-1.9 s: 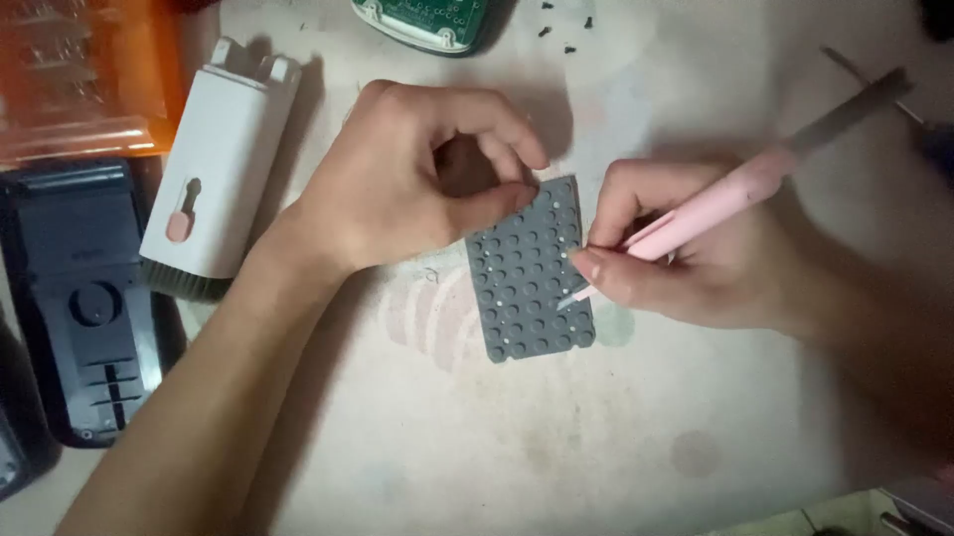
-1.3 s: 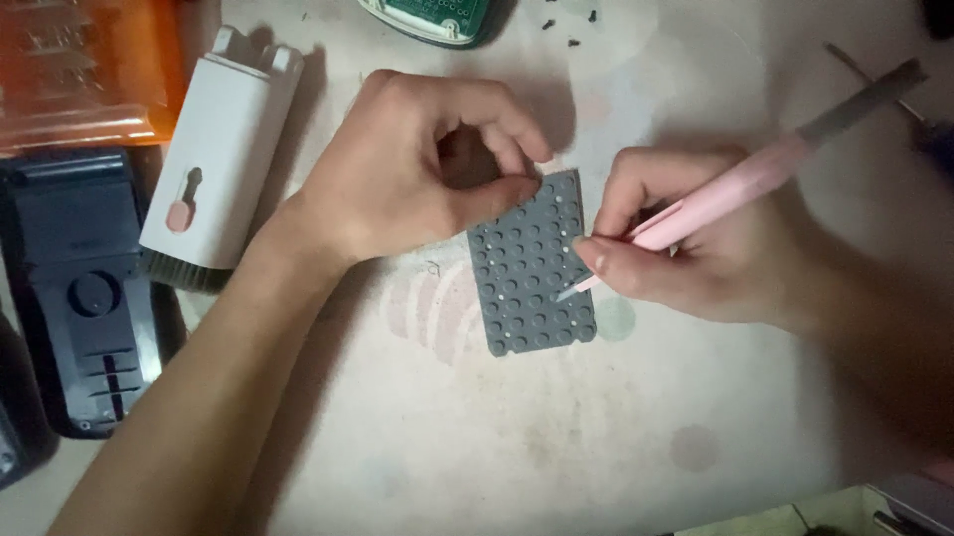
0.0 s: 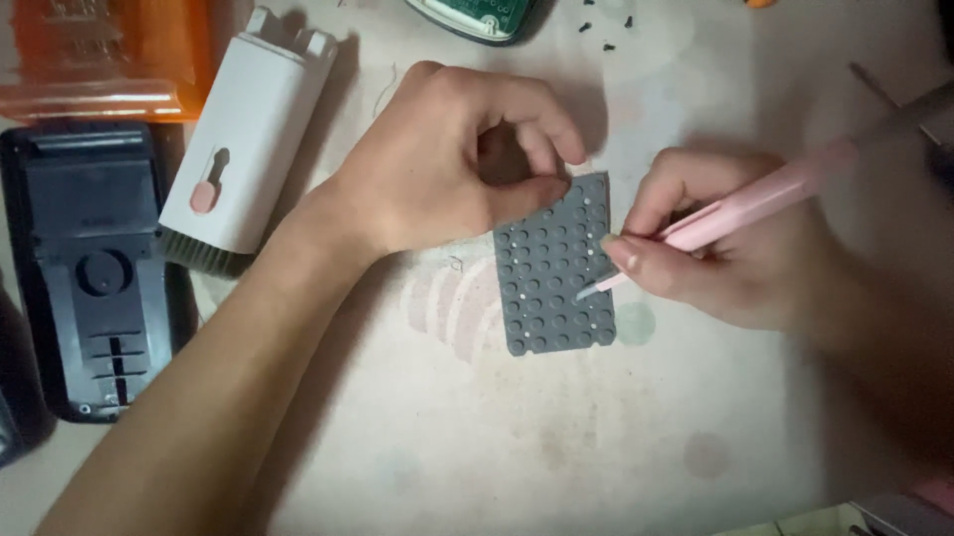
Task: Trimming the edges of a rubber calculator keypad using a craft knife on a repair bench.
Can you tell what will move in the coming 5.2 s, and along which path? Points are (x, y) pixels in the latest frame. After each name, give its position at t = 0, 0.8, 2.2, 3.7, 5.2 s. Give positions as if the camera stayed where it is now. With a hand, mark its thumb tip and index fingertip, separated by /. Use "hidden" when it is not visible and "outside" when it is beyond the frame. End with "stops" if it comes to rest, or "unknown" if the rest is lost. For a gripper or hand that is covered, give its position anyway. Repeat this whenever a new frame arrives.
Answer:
pink craft knife: (757, 199) (754, 196) (770, 186) (754, 180) (743, 185)
right hand: (612, 252)/(643, 255) (609, 253)/(640, 257) (620, 230)/(666, 255) (633, 198)/(683, 230) (632, 200)/(710, 255)

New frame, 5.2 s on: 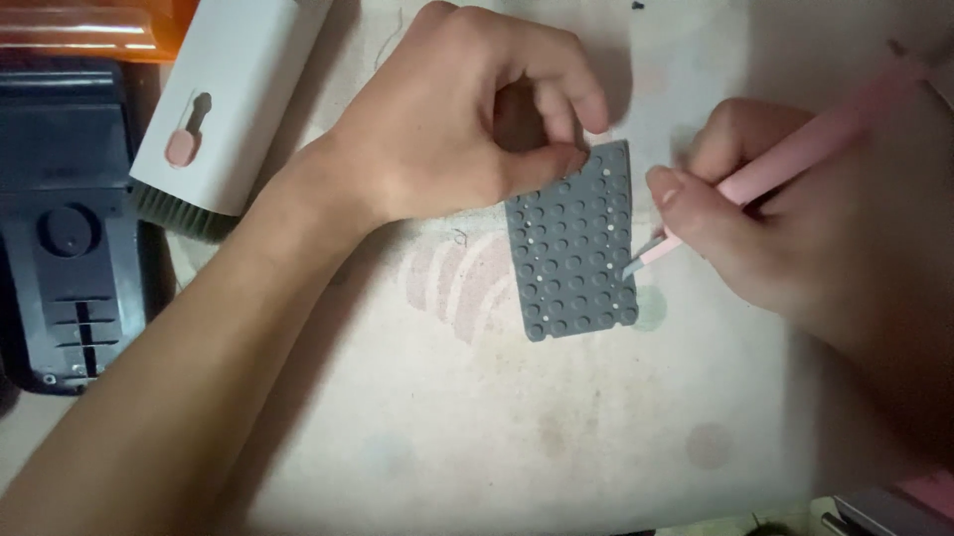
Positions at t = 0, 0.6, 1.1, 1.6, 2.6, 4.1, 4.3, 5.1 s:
pink craft knife: (784, 161) (791, 161) (799, 156) (794, 161) (843, 248) (841, 225) (828, 237) (816, 164)
right hand: (657, 174)/(740, 237) (663, 168)/(734, 229) (681, 162)/(727, 233) (669, 174)/(723, 232) (669, 206)/(739, 260) (699, 194)/(773, 246) (672, 208)/(734, 255) (660, 175)/(718, 219)

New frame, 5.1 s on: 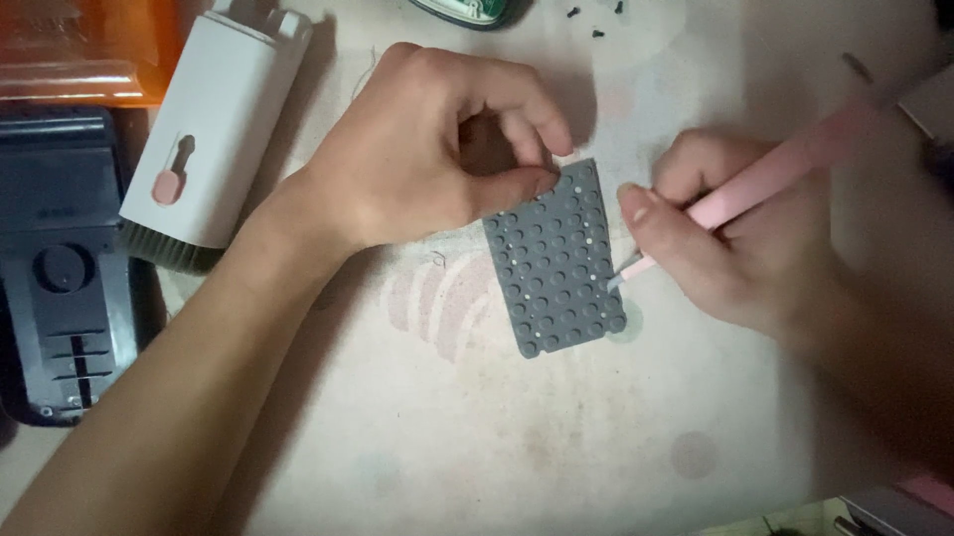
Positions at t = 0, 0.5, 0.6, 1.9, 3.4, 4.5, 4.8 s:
pink craft knife: (768, 177) (763, 179) (759, 179) (682, 243) (679, 272) (680, 257) (679, 261)
right hand: (625, 191)/(682, 232) (630, 189)/(683, 226) (627, 189)/(682, 224) (625, 288)/(616, 247) (594, 316)/(588, 298) (595, 309)/(570, 301) (587, 318)/(562, 304)

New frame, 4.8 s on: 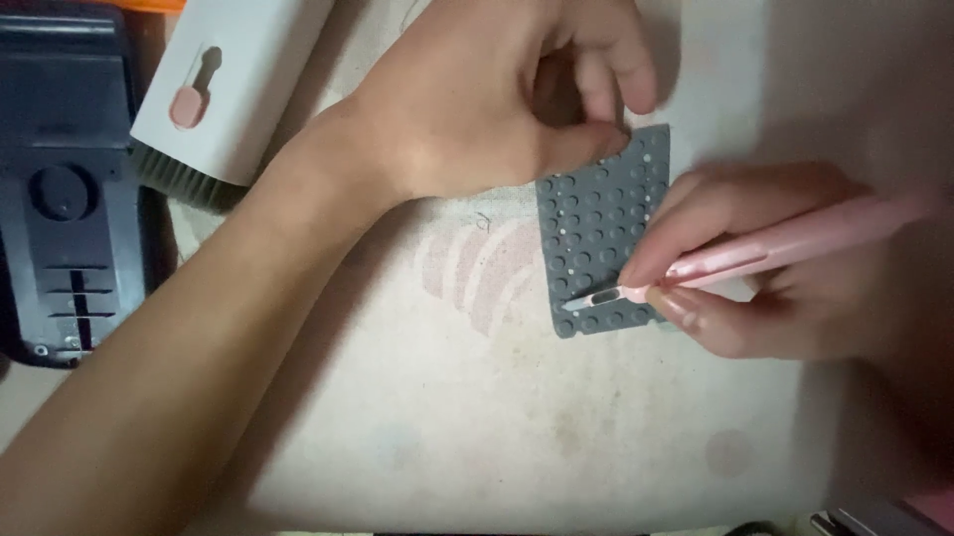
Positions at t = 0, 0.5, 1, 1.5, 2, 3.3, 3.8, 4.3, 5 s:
pink craft knife: (778, 244) (778, 244) (777, 237) (777, 239) (771, 250) (769, 233) (770, 221) (768, 228) (764, 236)
right hand: (652, 301)/(627, 282) (642, 301)/(621, 279) (646, 295)/(618, 278) (647, 295)/(620, 271) (643, 306)/(614, 286) (643, 284)/(617, 253) (656, 265)/(635, 250) (650, 274)/(632, 256) (645, 281)/(620, 265)

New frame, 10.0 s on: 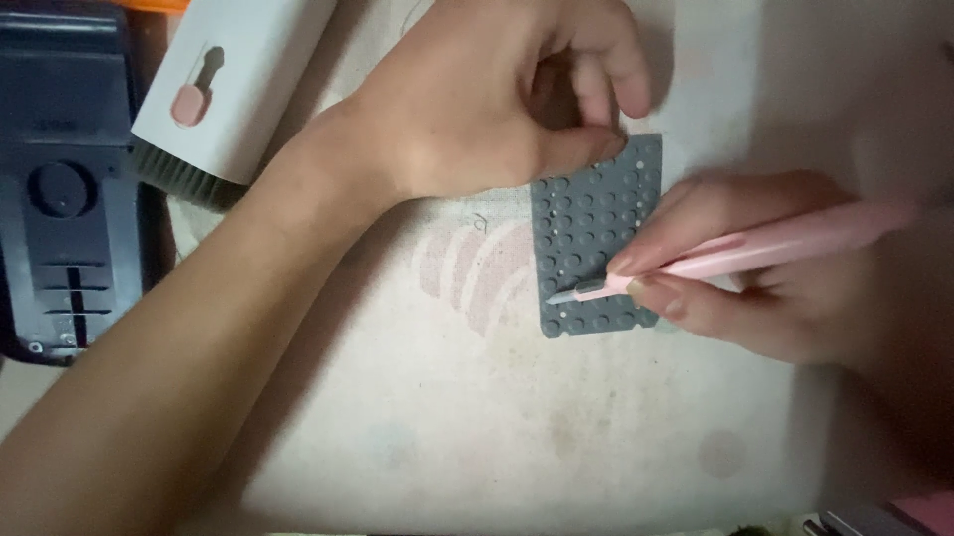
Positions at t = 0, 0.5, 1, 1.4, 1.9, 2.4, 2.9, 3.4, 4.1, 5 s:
pink craft knife: (763, 246) (772, 237) (790, 224) (778, 252) (815, 258) (831, 297) (832, 305) (830, 297) (834, 285) (823, 285)
right hand: (635, 287)/(621, 266) (647, 285)/(632, 267) (666, 247)/(676, 268) (646, 278)/(639, 272) (646, 293)/(638, 275) (650, 308)/(645, 306) (644, 305)/(646, 310) (639, 311)/(637, 299) (647, 303)/(645, 298) (638, 307)/(630, 294)

